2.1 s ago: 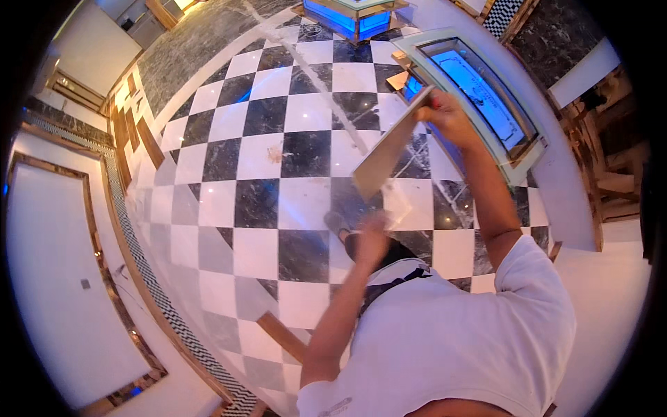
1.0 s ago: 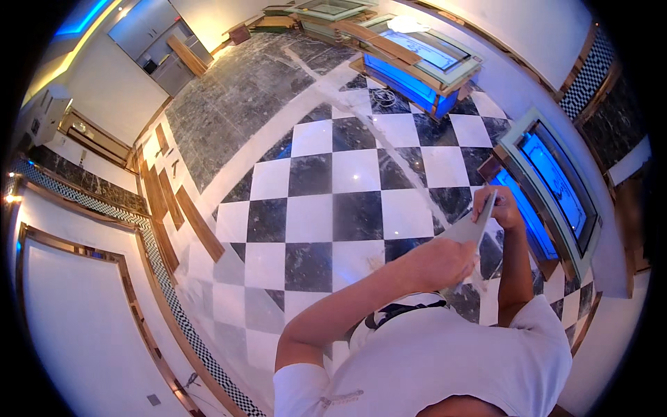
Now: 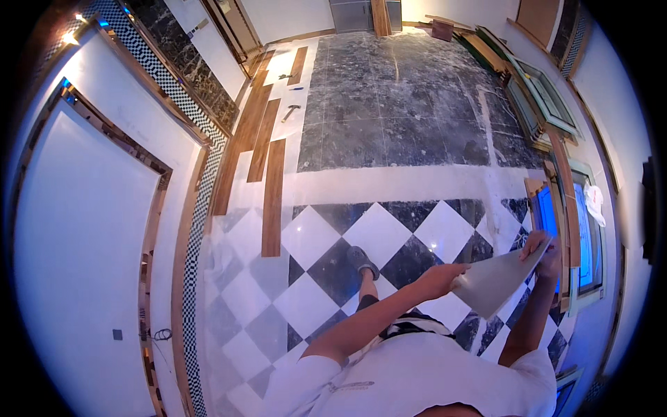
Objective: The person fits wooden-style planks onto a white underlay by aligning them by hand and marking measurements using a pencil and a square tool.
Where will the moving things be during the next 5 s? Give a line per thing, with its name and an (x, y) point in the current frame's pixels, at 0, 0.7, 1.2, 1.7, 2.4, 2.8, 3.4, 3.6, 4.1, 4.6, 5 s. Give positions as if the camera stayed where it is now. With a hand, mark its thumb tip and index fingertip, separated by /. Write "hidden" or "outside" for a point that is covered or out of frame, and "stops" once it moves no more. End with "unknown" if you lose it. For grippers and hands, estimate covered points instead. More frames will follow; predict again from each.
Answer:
wood-look floor plank: (500, 278) (399, 94) (296, 84) (274, 83) (269, 64) (262, 62) (254, 91) (252, 105) (253, 116) stops
red pencil: hidden hidden hidden hidden (308, 51) (286, 46) (267, 73) (264, 86) (266, 95) stops
left hand: (459, 289)/(468, 264) (396, 136)/(397, 119) (322, 88)/(323, 91) (276, 55)/(277, 58) (255, 56)/(255, 60) (244, 80)/(243, 83) (248, 114)/(249, 116) (248, 125)/(249, 127) (251, 132)/(252, 133) (250, 132)/(251, 135) (252, 137)/(254, 138)
right hand: (535, 253)/(533, 249) (393, 50)/(399, 53) (316, 66)/(321, 69) (337, 87)/(337, 91) (303, 52)/(304, 53) (282, 48)/(283, 48) (264, 75)/(265, 75) (262, 88)/(262, 88) (264, 97)/(265, 98) stops

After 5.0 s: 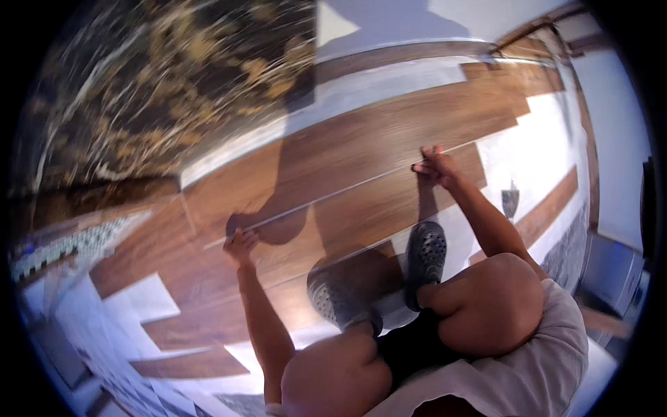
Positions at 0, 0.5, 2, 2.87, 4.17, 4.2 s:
wood-look floor plank: (349, 151) (362, 149) (338, 149) (371, 131) (385, 125) (386, 126)
red pencil: (432, 154) (432, 155) (429, 148) (474, 277) (528, 280) (533, 277)
metal L-shaped square: (513, 251) (513, 251) (513, 251) (513, 251) (533, 267) (537, 264)
left hand: (235, 232)/(242, 231) (231, 228)/(240, 236) (241, 230)/(244, 233) (231, 221)/(231, 238) (269, 239)/(268, 230) (270, 238)/(268, 230)
right hand: (423, 150)/(421, 154) (420, 151)/(420, 160) (419, 153)/(424, 157) (471, 275)/(470, 280) (527, 280)/(534, 276) (531, 277)/(537, 273)

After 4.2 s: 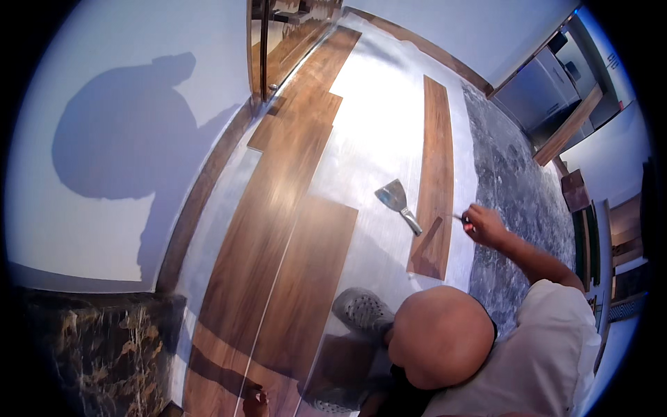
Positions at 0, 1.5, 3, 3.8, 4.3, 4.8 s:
wood-look floor plank: (251, 248) (235, 290) stops
red pencil: (468, 226) (200, 281) (190, 278) stops
metal L-shaped square: (459, 218) (218, 305) stops
left hand: (264, 392)/(258, 388) (255, 320)/(235, 311) stops
right hand: (467, 228)/(469, 220) (203, 277)/(192, 273) (195, 272)/(194, 269) stops

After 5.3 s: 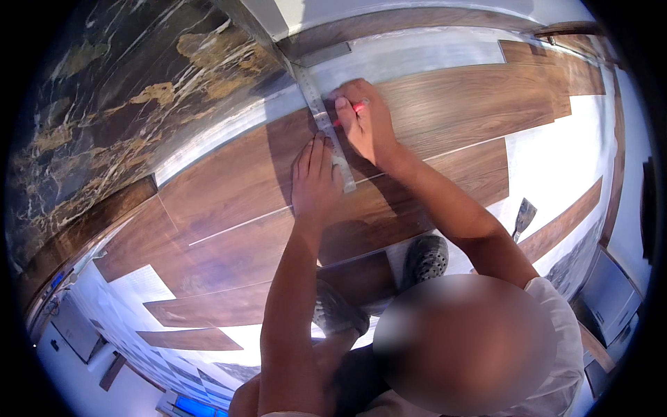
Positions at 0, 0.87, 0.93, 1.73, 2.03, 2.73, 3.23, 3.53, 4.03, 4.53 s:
red pencil: (349, 115) (319, 138) (320, 139) (333, 129) (344, 131) (314, 65) (330, 158) (335, 192) (343, 255) (370, 102)
metal L-shaped square: (320, 115) (316, 104) (316, 105) (318, 105) (322, 109) (323, 120) (352, 189) (300, 271) (327, 281) (220, 243)
left hand: (335, 169)/(328, 141) (342, 171)/(327, 142) (343, 170)/(325, 142) (344, 173)/(337, 161) (368, 169)/(365, 175) (357, 171)/(344, 143) (311, 299)/(320, 278) (349, 315)/(347, 275) (334, 294)/(313, 262) (241, 274)/(232, 275)
right hand: (339, 102)/(343, 102) (318, 140)/(318, 124) (318, 141)/(318, 127) (322, 128)/(320, 120) (332, 143)/(336, 139) (306, 76)/(320, 72) (328, 175)/(337, 168) (337, 292)/(322, 278) (351, 262)/(349, 245) (387, 121)/(367, 85)

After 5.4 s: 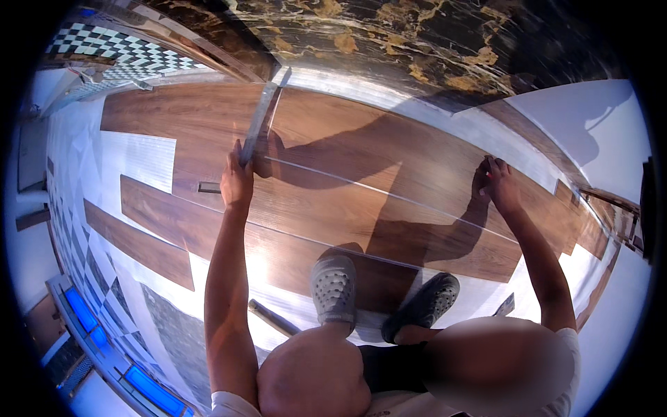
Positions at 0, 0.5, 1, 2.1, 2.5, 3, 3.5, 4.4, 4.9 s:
red pencil: (488, 172) (495, 179) hidden (495, 179) (498, 177) (496, 179) (390, 146) (301, 137) (301, 139)
metal L-shaped square: (255, 127) (259, 113) (261, 108) (269, 138) (298, 176) (273, 178) stops
left hand: (251, 162)/(238, 156) (256, 143)/(242, 130) (260, 137)/(252, 118) (261, 171)/(252, 161) (294, 204)/(282, 191) (272, 205)/(261, 191) stops
right hand: (488, 193)/(492, 158) (491, 201)/(496, 166) (490, 203)/(497, 168) (490, 202)/(496, 168) (493, 198)/(498, 166) (492, 187)/(493, 164) (388, 135)/(380, 135) (295, 140)/(292, 134) (294, 143)/(292, 135)

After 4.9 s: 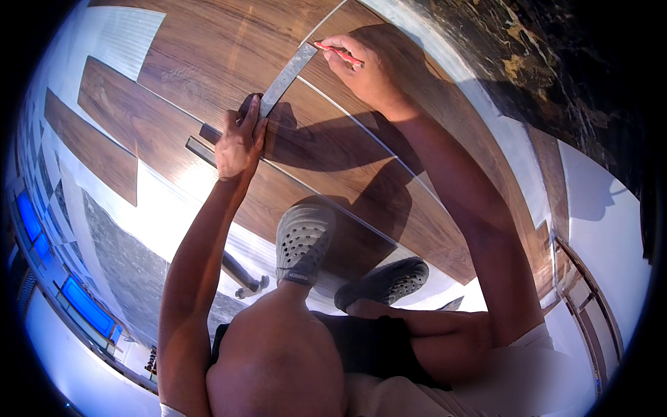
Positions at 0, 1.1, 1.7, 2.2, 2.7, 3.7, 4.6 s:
wood-look floor plank: (440, 123) (440, 123) (440, 123) (437, 129) (453, 181) (467, 199) (467, 199)
red pencil: (340, 54) (333, 55) (337, 54) (492, 149) (479, 169) (469, 185) (470, 186)
metal L-shaped square: (280, 85) (280, 84) (280, 83) (260, 121) (391, 128) (460, 131) (462, 130)
left hand: (265, 123)/(257, 98) (267, 122)/(258, 97) (266, 123)/(257, 99) (247, 159)/(237, 134) (362, 161)/(369, 129) (451, 159)/(449, 131) (450, 160)/(449, 131)
right hand: (328, 55)/(329, 46) (326, 58)/(324, 47) (327, 52)/(328, 48) (480, 152)/(486, 136) (468, 179)/(479, 167) (458, 190)/(470, 182) (460, 192)/(471, 184)

